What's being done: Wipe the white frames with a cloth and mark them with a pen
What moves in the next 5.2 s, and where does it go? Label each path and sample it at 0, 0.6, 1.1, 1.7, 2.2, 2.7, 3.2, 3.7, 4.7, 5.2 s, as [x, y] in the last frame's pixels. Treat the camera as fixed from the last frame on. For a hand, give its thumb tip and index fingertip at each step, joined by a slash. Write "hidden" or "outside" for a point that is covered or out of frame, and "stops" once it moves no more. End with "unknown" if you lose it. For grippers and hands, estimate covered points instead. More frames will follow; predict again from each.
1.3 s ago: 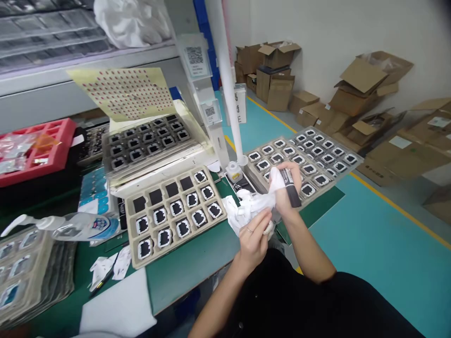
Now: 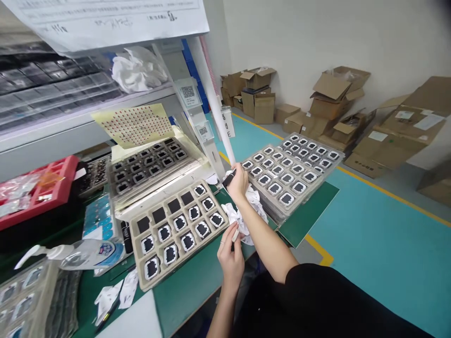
black marker pen: [230, 177] [231, 179] [233, 175] [260, 192] [267, 202] [271, 204] [269, 216] [263, 217] [270, 207] [263, 218]
white wiping cloth: [248, 201] [250, 202] [245, 199] [246, 198] [252, 202] [250, 211] [247, 212] [245, 215] [251, 211] [243, 216]
white plastic frame: [235, 235] [234, 235] [235, 230] [242, 214] [253, 214] [227, 212] [231, 213] [233, 215] stops
left hand: [238, 236]/[240, 226] [237, 232]/[238, 224] [238, 227]/[242, 223] [245, 212]/[248, 205] [251, 216]/[256, 204] [231, 206]/[234, 205] [235, 206]/[238, 207] [237, 210]/[241, 217] [235, 210]/[241, 212] [236, 214]/[242, 212]
right hand: [233, 177]/[231, 170] [234, 178]/[232, 169] [231, 174]/[234, 166] [240, 186]/[242, 183] [249, 195]/[255, 190] [249, 191]/[257, 197] [239, 206]/[253, 213] [239, 211]/[250, 215] [246, 200]/[256, 204] [234, 216]/[249, 214]

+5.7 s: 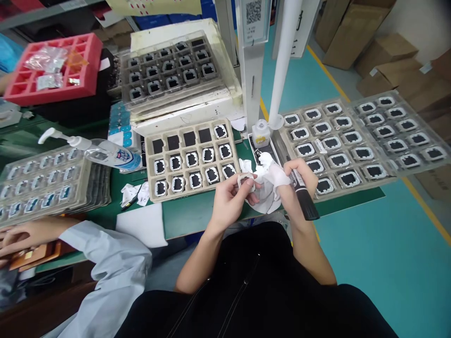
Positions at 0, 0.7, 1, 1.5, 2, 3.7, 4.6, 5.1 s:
black marker pen: [303, 195] [290, 200] [282, 200] [302, 194] [298, 197] [315, 199] [313, 213] [309, 210]
white wiping cloth: [271, 184] [262, 188] [258, 184] [270, 184] [270, 180] [276, 184] [271, 206] [268, 205]
white plastic frame: [246, 183] [246, 183] [248, 184] [248, 186] [248, 183] [254, 182] [256, 198] [255, 198]
left hand: [255, 178]/[257, 180] [255, 180]/[259, 186] [252, 184]/[256, 193] [258, 180]/[262, 184] [255, 182]/[259, 179] [264, 179]/[267, 181] [264, 199]/[271, 202] [262, 201]/[265, 209]
right hand: [272, 167]/[286, 180] [256, 178]/[274, 188] [250, 181]/[268, 187] [268, 168]/[282, 184] [267, 175]/[276, 173] [288, 176]/[290, 173] [266, 193]/[269, 196] [264, 193]/[266, 194]

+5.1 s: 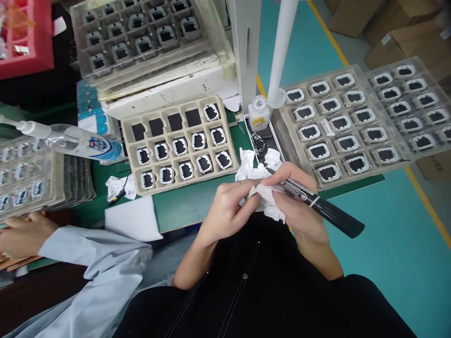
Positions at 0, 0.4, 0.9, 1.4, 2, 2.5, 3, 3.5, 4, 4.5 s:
black marker pen: [320, 206] [332, 190] [323, 193] [317, 197] [297, 195] [302, 198] [306, 198] [314, 199] [304, 211] [299, 208]
white wiping cloth: [270, 199] [279, 197] [283, 196] [278, 191] [278, 182] [279, 182] [288, 181] [293, 184] [275, 192] [272, 191]
white plastic frame: [254, 190] [258, 187] [260, 186] [253, 180] [268, 199] [265, 195] [277, 208] [270, 204] [256, 181] [257, 180]
left hand: [263, 193]/[266, 202] [268, 192]/[271, 199] [263, 190]/[272, 179] [259, 183]/[266, 173] [269, 201]/[283, 186] [268, 196]/[278, 184] [272, 207]/[290, 193] [274, 205]/[287, 194] [263, 181]/[269, 174] [256, 181]/[266, 170]
right hand: [265, 185]/[268, 186] [271, 177]/[278, 178] [278, 178]/[282, 178] [279, 175]/[291, 175] [279, 175]/[290, 164] [280, 176]/[300, 174] [291, 189]/[301, 173] [288, 176]/[304, 171] [267, 185]/[272, 176] [275, 184]/[270, 181]

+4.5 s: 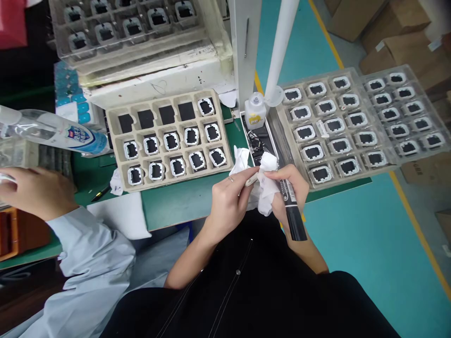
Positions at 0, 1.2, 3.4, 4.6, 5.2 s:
black marker pen: [292, 208] [316, 213] hidden [292, 186] [291, 183]
white wiping cloth: [266, 192] [280, 199] hidden [270, 184] [272, 176]
white plastic frame: [252, 179] [254, 194] [245, 188] [259, 192] [267, 194]
left hand: [251, 181]/[261, 169] [263, 188]/[268, 187] [259, 187]/[262, 186] [264, 195]/[274, 187] [264, 196]/[277, 187]
right hand: [269, 184]/[264, 180] [269, 193]/[281, 182] unknown

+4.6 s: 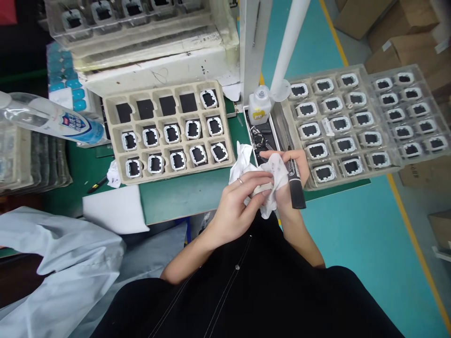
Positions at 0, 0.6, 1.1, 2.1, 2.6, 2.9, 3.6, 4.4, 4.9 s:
black marker pen: [295, 184] [295, 181] [290, 188] [288, 182] [298, 186] [304, 186] [312, 189] [287, 205] [309, 202]
white wiping cloth: [273, 181] [276, 174] [274, 174] [271, 177] [277, 179] [279, 179] [275, 181] [263, 189] [273, 186]
white plastic frame: [262, 189] [269, 192] [260, 186] [269, 194] [267, 198] [266, 196] [250, 180] [249, 178] [249, 172]
left hand: [266, 192]/[277, 184] [267, 194]/[280, 185] [261, 189]/[273, 182] [262, 198]/[274, 189] [264, 199]/[278, 192] [265, 197]/[281, 191] [259, 180]/[264, 180] [249, 181]/[260, 170] [256, 173]/[262, 167]
right hand: [272, 156]/[281, 165] [278, 156]/[281, 153] [277, 167]/[287, 155] [269, 169]/[274, 159] [276, 168]/[286, 162] [282, 161]/[291, 162] [275, 163]/[281, 166] [255, 175]/[259, 178] [273, 172]/[278, 174]

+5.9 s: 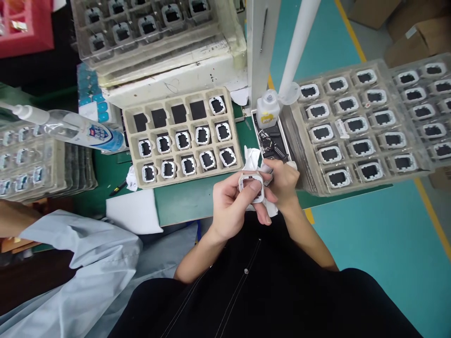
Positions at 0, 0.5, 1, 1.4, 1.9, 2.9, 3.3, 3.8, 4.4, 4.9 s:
black marker pen: [266, 169] [264, 170] [264, 171] [264, 173] [262, 185] [265, 184] [274, 193] [300, 212] [295, 214] [299, 199]
white wiping cloth: [271, 205] [270, 203] [271, 204] [269, 204] [259, 192] [259, 191] [256, 191] [271, 197] [265, 204] [264, 202]
white plastic frame: [252, 187] [253, 190] [251, 192] [246, 189] [200, 118] [196, 112] [194, 108] stops
white plastic frame: [217, 105] [217, 105] [217, 105] [217, 105] [217, 105] [220, 98] [227, 165] [241, 186] [246, 191] [246, 187]
left hand: [258, 180]/[267, 180] [262, 187]/[271, 182] [257, 191]/[269, 189] [252, 184]/[264, 183] [210, 117]/[205, 113] [223, 105]/[215, 101] [245, 161]/[232, 159] [255, 186]/[253, 180] [257, 190]/[260, 184] [260, 187]/[263, 186]
right hand: [261, 169]/[261, 163] [263, 169]/[262, 164] [264, 170]/[262, 165] [264, 170]/[262, 165] [270, 167]/[264, 164] [270, 168]/[265, 164] [268, 172]/[268, 167] [270, 182]/[275, 180] [251, 189]/[264, 189] [250, 185]/[267, 182]

